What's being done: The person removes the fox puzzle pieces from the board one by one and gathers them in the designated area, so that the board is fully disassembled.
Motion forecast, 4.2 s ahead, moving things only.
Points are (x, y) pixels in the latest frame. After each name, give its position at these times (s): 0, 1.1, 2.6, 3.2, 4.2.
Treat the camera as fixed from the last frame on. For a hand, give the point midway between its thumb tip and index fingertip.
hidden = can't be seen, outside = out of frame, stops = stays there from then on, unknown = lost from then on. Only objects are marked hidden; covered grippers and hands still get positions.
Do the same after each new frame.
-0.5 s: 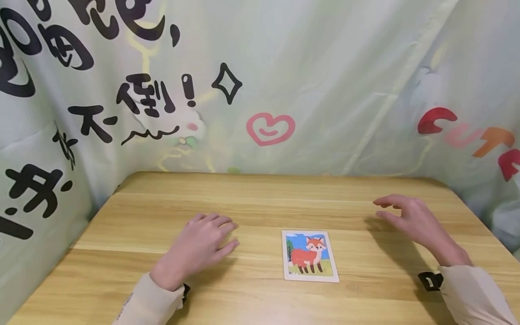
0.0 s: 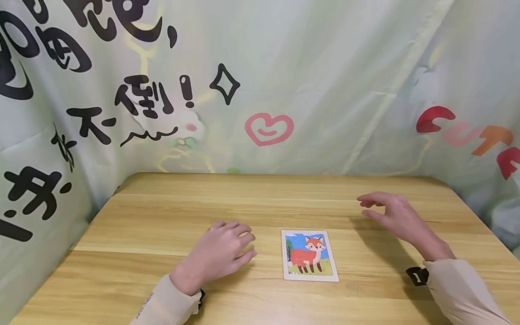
left hand: (258, 248) (279, 258) (295, 289) (291, 291) (291, 291)
right hand: (366, 207) (345, 208) (317, 228) (304, 241) (298, 241)

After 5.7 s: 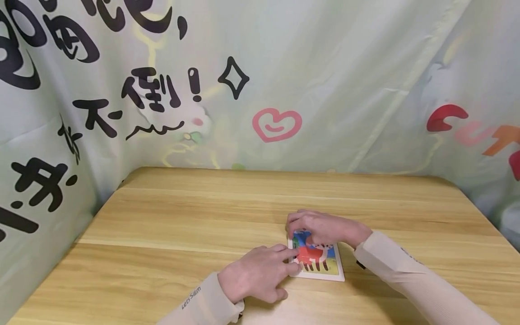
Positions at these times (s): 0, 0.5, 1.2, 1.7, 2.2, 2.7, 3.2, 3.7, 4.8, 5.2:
puzzle piece with sky, cloud and treetop: (298, 237) (299, 237) (300, 236) (301, 236) (304, 236) (308, 237) (310, 235) (313, 226) (340, 217) (357, 216)
right hand: (305, 244) (304, 243) (305, 243) (305, 241) (307, 237) (313, 241) (319, 244) (317, 233) (342, 215) (359, 216)

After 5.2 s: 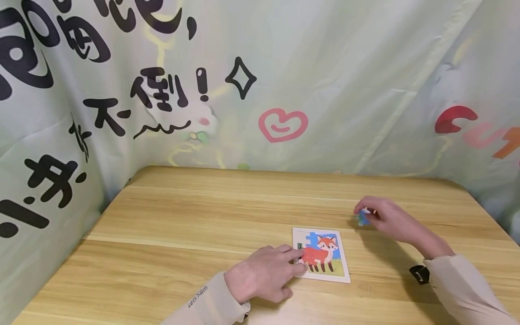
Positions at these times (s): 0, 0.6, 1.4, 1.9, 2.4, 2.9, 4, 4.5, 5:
puzzle piece with sky, cloud and treetop: (363, 218) (372, 223) stops
right hand: (365, 217) (371, 217) (370, 221) (365, 215) (345, 223) (328, 234) (319, 242) stops

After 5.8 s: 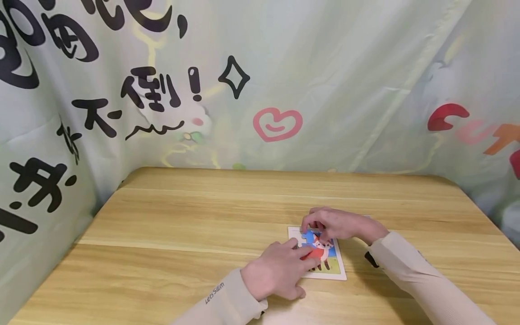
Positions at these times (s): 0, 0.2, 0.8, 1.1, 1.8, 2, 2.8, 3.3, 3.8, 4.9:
puzzle piece with blue sky and fox ear: (311, 237) (311, 237) (312, 235) (313, 234) (315, 227) (322, 224) (355, 220) (373, 221) (384, 222) (385, 223)
right hand: (317, 240) (318, 241) (319, 237) (320, 237) (320, 225) (328, 222) (361, 217) (378, 218) (388, 219) (382, 215)

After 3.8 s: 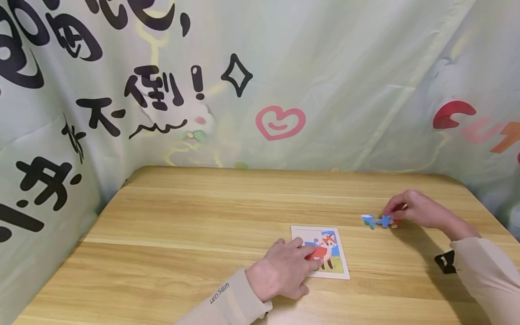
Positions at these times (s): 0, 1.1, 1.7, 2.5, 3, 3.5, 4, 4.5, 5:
left hand: (321, 281) (321, 281) (321, 281) (319, 275) stops
right hand: (392, 218) (385, 214) (365, 216) (341, 230) (334, 238) stops

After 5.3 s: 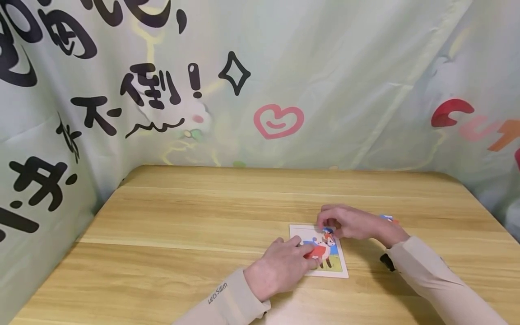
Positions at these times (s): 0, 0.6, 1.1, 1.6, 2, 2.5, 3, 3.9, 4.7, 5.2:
puzzle piece with fox face: (328, 236) (328, 229) (341, 225) (353, 224) (366, 222) (384, 222) (398, 222) (408, 223) stops
left hand: (318, 270) (317, 269) (317, 269) (316, 269) (316, 269) (316, 269) (316, 269) (317, 268) (311, 282) (309, 288)
right hand: (331, 237) (333, 231) (342, 222) (355, 220) (367, 218) (385, 216) (400, 216) (409, 218) (393, 211) (364, 211)

